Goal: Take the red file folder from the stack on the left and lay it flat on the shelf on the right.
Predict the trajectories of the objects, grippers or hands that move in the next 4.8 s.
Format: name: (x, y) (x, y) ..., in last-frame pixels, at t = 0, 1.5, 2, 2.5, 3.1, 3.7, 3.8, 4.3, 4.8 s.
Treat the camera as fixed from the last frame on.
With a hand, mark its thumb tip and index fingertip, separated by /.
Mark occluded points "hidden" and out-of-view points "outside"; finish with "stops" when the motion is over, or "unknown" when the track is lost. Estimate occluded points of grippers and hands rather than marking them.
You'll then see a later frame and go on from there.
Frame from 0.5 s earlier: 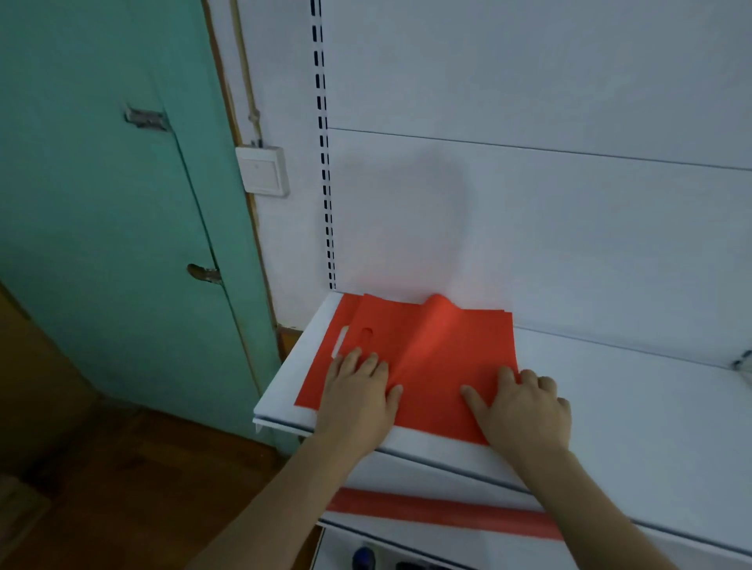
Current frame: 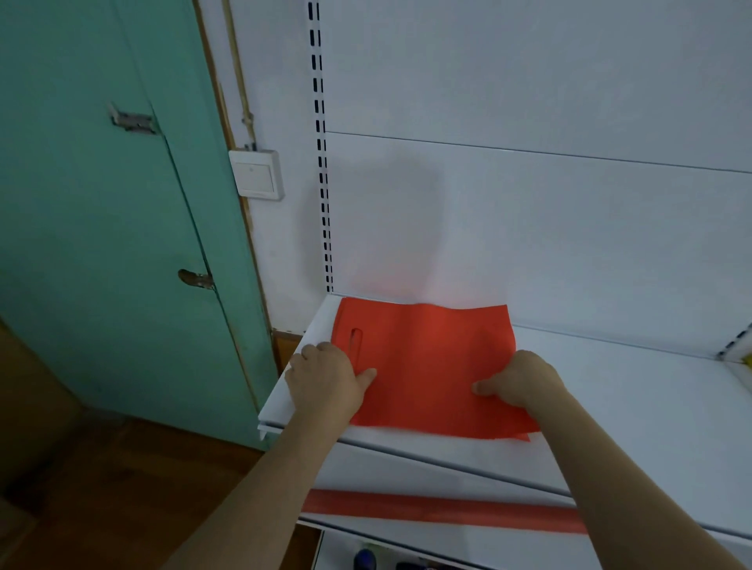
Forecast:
red flat bags with cut-out handle (file folder): (428, 368) (583, 371) outside outside hidden hidden hidden outside outside
left hand: (374, 369)/(324, 357) (450, 328)/(451, 308) outside outside outside outside outside outside outside
right hand: (474, 394)/(507, 385) (746, 458)/(745, 427) outside unknown

